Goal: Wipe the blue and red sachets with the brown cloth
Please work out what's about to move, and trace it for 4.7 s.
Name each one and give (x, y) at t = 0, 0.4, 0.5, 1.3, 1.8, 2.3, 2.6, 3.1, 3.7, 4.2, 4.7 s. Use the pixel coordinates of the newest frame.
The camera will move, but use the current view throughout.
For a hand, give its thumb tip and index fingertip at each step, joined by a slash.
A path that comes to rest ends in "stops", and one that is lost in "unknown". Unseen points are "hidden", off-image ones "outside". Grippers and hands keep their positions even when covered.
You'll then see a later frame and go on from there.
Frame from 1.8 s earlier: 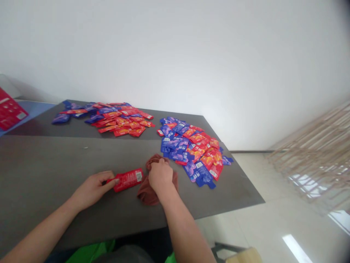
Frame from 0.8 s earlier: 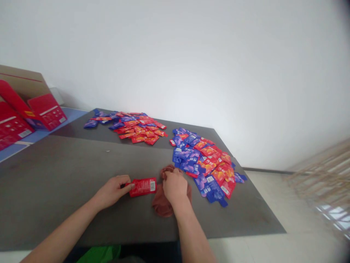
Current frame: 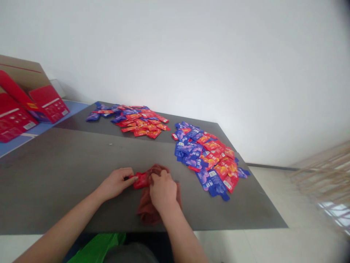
brown cloth: (153, 194) (149, 197) (161, 193) (165, 191) (169, 196) (167, 191) (169, 189) (146, 194) (156, 190) (161, 187) (158, 191)
red sachet: (142, 180) (137, 180) (146, 179) (141, 176) (141, 178) (140, 178) (144, 177) (133, 177) (144, 177) stops
left hand: (138, 177)/(131, 183) (138, 177)/(131, 184) (138, 178)/(131, 184) (135, 172)/(129, 181) (132, 172)/(131, 180) (137, 176)/(132, 183) stops
right hand: (155, 180)/(154, 179) (148, 183)/(147, 181) (161, 178)/(160, 179) (153, 178)/(151, 177) (153, 183)/(152, 184) (151, 178)/(151, 178) (156, 170)/(154, 170) (140, 186)/(142, 179) (157, 174)/(157, 174) (161, 172)/(160, 172) (159, 176)/(157, 175)

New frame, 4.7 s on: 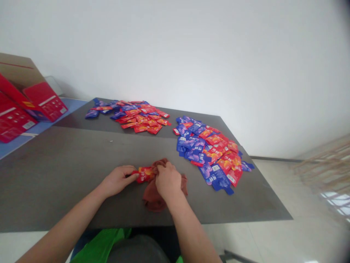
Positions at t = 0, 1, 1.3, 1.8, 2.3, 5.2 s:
brown cloth: (160, 187) (163, 188) (153, 188) (150, 189) (150, 188) hidden
red sachet: (146, 174) (148, 174) (138, 175) (136, 173) (137, 173) (181, 169)
left hand: (139, 174)/(136, 182) (140, 175)/(136, 182) (139, 175)/(138, 180) (139, 174)/(137, 181) (139, 175)/(137, 181) (122, 128)/(124, 129)
right hand: (161, 172)/(159, 171) (164, 172)/(162, 172) (152, 176)/(152, 173) (148, 176)/(147, 174) (149, 175)/(148, 173) unknown

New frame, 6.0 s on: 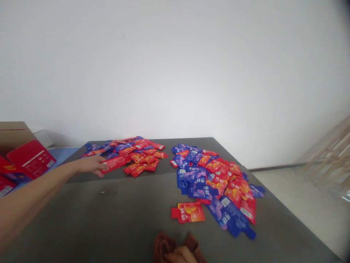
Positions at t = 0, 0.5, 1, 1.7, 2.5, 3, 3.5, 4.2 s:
brown cloth: hidden outside outside (160, 246) (160, 225) (172, 229) (181, 251) (172, 256)
red sachet: (116, 163) (137, 254) (139, 245) (141, 235) (141, 226) (144, 224) (145, 240) (148, 245)
left hand: (110, 168)/(105, 170) (126, 250)/(121, 257) unknown

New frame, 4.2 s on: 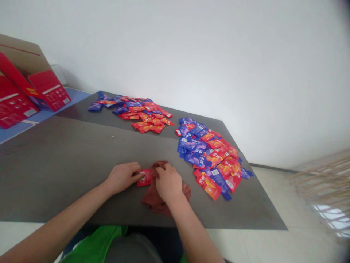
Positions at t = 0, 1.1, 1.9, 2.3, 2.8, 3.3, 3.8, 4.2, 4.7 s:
brown cloth: (161, 191) (175, 192) (152, 199) (155, 196) (159, 197) (177, 200) stops
red sachet: (146, 177) (153, 175) (156, 174) (157, 173) (156, 175) (156, 174) (156, 174) (157, 173) (164, 173)
left hand: (143, 173)/(136, 177) (143, 174)/(135, 179) (144, 174)/(136, 179) (144, 175)/(136, 179) (145, 175)/(136, 179) (144, 176)/(136, 180) (140, 182)/(139, 177) (147, 188)/(149, 176) (155, 185)/(154, 178)
right hand: (161, 174)/(160, 172) (173, 176)/(172, 174) (152, 183)/(151, 179) (156, 180)/(154, 176) (159, 179)/(157, 176) (179, 183)/(178, 178) stops

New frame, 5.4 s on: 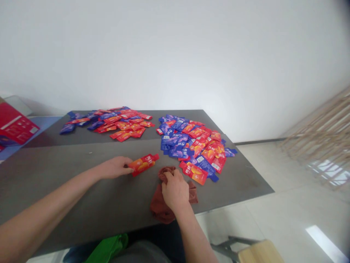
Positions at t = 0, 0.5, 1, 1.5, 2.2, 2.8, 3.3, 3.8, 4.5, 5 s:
brown cloth: (167, 197) (153, 190) (161, 184) (155, 182) (155, 187) (157, 184) (153, 190) (145, 201) (161, 187) (156, 191)
red sachet: (142, 164) (139, 175) (140, 179) (138, 182) (140, 182) (139, 183) (138, 183) (142, 178) (142, 180) (141, 181)
left hand: (135, 171)/(132, 174) (135, 176)/(136, 180) (132, 181)/(135, 185) (132, 181)/(135, 186) (133, 182)/(135, 187) (133, 182)/(136, 185) (133, 182)/(135, 187) stops
right hand: (166, 180)/(165, 177) (150, 177)/(148, 171) (152, 170)/(151, 167) (149, 169)/(147, 166) (152, 173)/(151, 172) (153, 170)/(150, 167) (149, 176)/(148, 174) (142, 183)/(141, 181) (159, 172)/(158, 171) (155, 175)/(154, 175)

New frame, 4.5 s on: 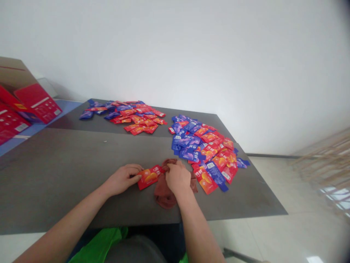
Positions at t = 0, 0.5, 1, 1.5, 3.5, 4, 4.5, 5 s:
brown cloth: (168, 186) (163, 190) (167, 202) (166, 192) hidden hidden (165, 192) (149, 186)
red sachet: (150, 176) (149, 177) (146, 174) (185, 137) (200, 154) stops
blue sachet: (86, 115) (86, 115) (86, 115) hidden (80, 117) (81, 118) (105, 141) (134, 184)
left hand: (143, 177)/(142, 183) (143, 177)/(142, 184) (139, 170)/(143, 175) (183, 131)/(177, 137) (97, 119)/(87, 117) (75, 122)/(74, 122) (108, 147)/(110, 150) (147, 181)/(154, 174)
right hand: (168, 171)/(167, 170) (163, 174)/(162, 173) (162, 199)/(160, 187) (157, 198)/(159, 188) unknown

